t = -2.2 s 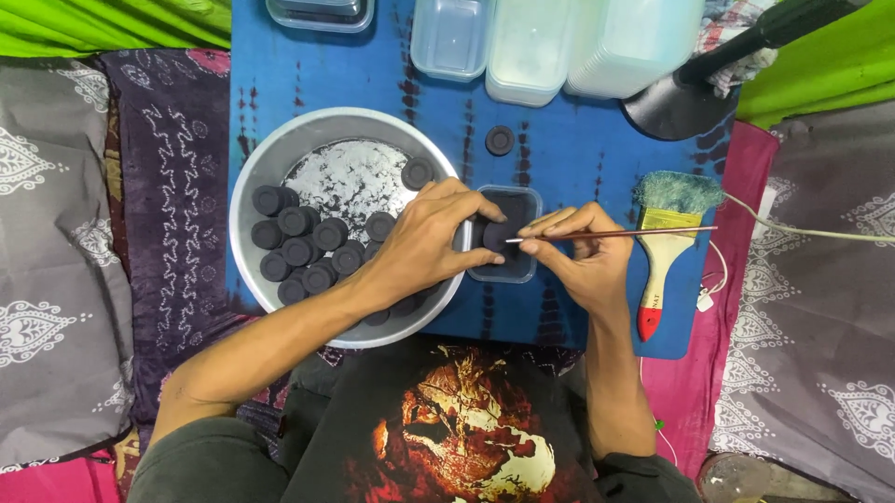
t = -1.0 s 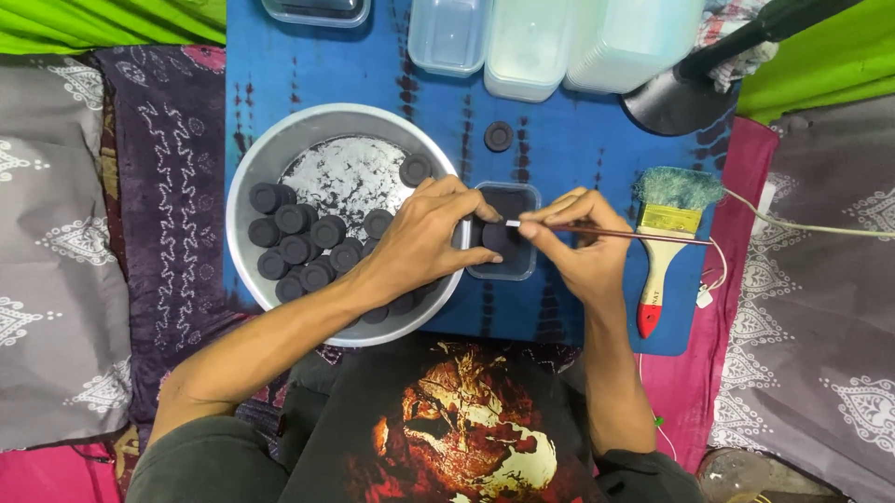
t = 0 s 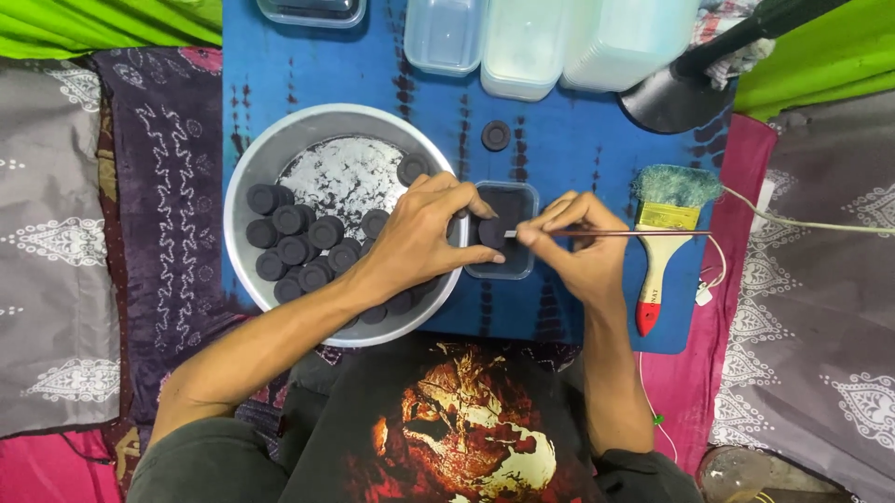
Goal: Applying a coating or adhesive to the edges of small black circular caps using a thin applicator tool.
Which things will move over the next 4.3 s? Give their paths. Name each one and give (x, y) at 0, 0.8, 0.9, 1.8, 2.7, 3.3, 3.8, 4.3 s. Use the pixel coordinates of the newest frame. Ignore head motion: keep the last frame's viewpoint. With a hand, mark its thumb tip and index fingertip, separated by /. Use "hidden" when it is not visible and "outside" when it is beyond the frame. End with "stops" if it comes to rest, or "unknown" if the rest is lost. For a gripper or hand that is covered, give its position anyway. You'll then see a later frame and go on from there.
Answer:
thin red-handled brush: (607, 233) (613, 237) (617, 232) (620, 226) (623, 231) (611, 222) (609, 219) (609, 215)
left hand: (500, 258)/(484, 218) (502, 264)/(486, 219) (502, 263)/(489, 220) (501, 270)/(494, 224) (502, 269)/(497, 223) (502, 273)/(496, 229) (502, 273)/(496, 231) (496, 261)/(493, 225)
right hand: (513, 231)/(547, 234) (518, 240)/(554, 243) (526, 225)/(561, 229) (532, 220)/(564, 225) (532, 232)/(567, 233) (521, 223)/(553, 227) (524, 222)/(555, 225) (530, 208)/(555, 214)

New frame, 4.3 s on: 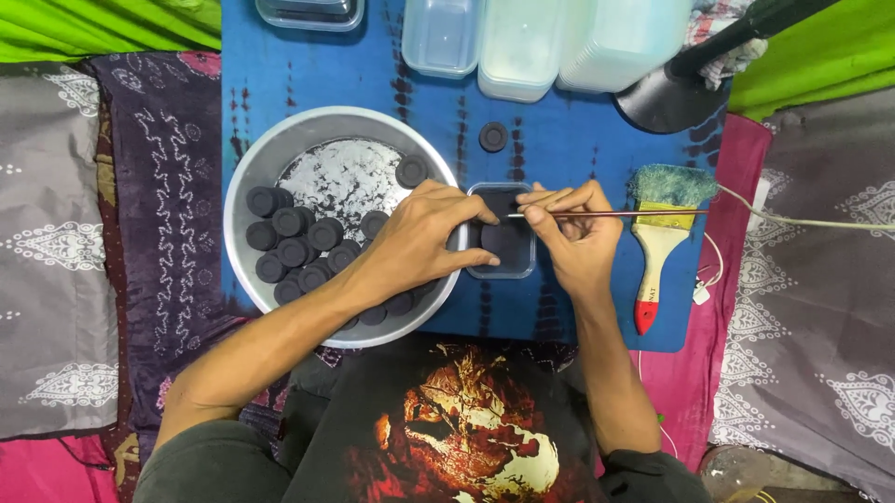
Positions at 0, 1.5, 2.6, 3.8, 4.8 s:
thin red-handled brush: (606, 214) (598, 232) (600, 233) (609, 220) (603, 220)
left hand: (494, 261)/(491, 225) (497, 269)/(508, 210) (493, 269)/(507, 208) (496, 263)/(509, 213) (498, 273)/(501, 231)
right hand: (527, 208)/(552, 214) (502, 240)/(536, 239) (505, 240)/(541, 242) (520, 230)/(553, 232) (520, 240)/(548, 236)

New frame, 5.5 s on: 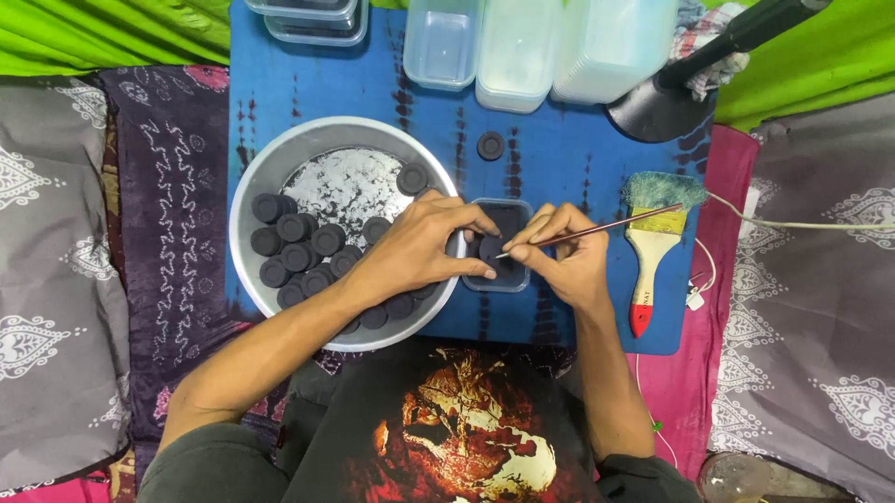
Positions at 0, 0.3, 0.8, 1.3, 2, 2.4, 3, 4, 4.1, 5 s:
left hand: (494, 277)/(497, 230) (491, 276)/(491, 235) (492, 279)/(491, 236) (493, 277)/(494, 230) (492, 278)/(508, 208) stops
right hand: (502, 249)/(535, 245) (513, 229)/(542, 230) (517, 223)/(546, 225) (515, 223)/(543, 225) (500, 242)/(533, 242) (507, 231)/(538, 235) (501, 246)/(534, 246) (512, 224)/(538, 229) (504, 233)/(532, 237) (504, 233)/(532, 237)

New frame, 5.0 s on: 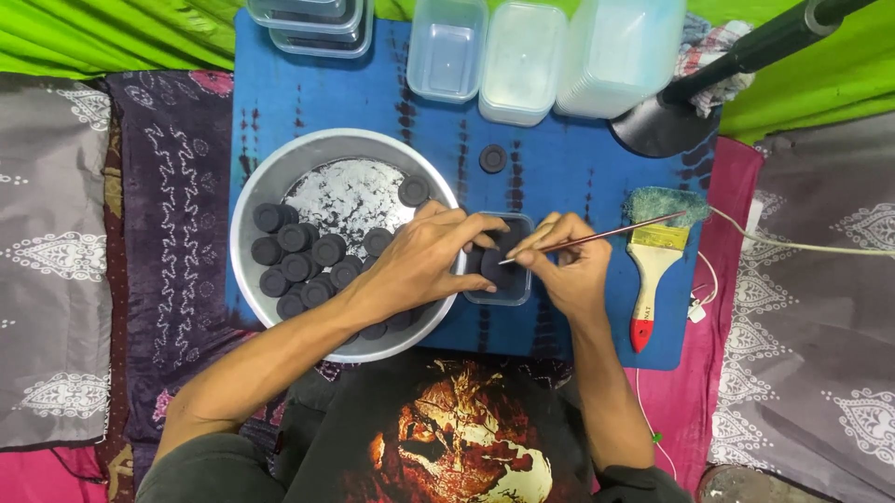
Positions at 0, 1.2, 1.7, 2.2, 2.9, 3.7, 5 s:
thin red-handled brush: (593, 238) (615, 242) (617, 243) (610, 239) (589, 238) (605, 239) (611, 242)
right hand: (505, 249)/(533, 253) (529, 228)/(556, 240) (530, 245)/(560, 251) (529, 251)/(556, 252) (509, 263)/(536, 260) (519, 242)/(547, 246) (523, 242)/(552, 246)

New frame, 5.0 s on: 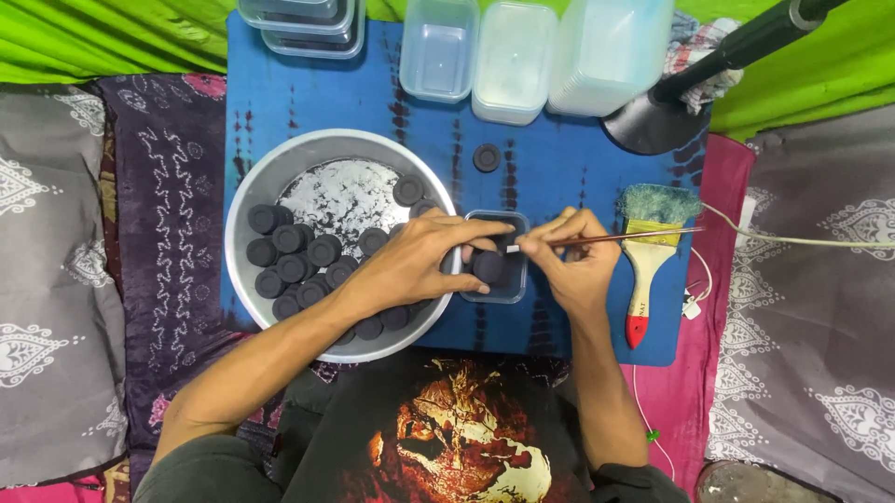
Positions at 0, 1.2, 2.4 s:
right hand: (517, 240)/(546, 244) (514, 247)/(544, 248) (528, 260)/(549, 255)

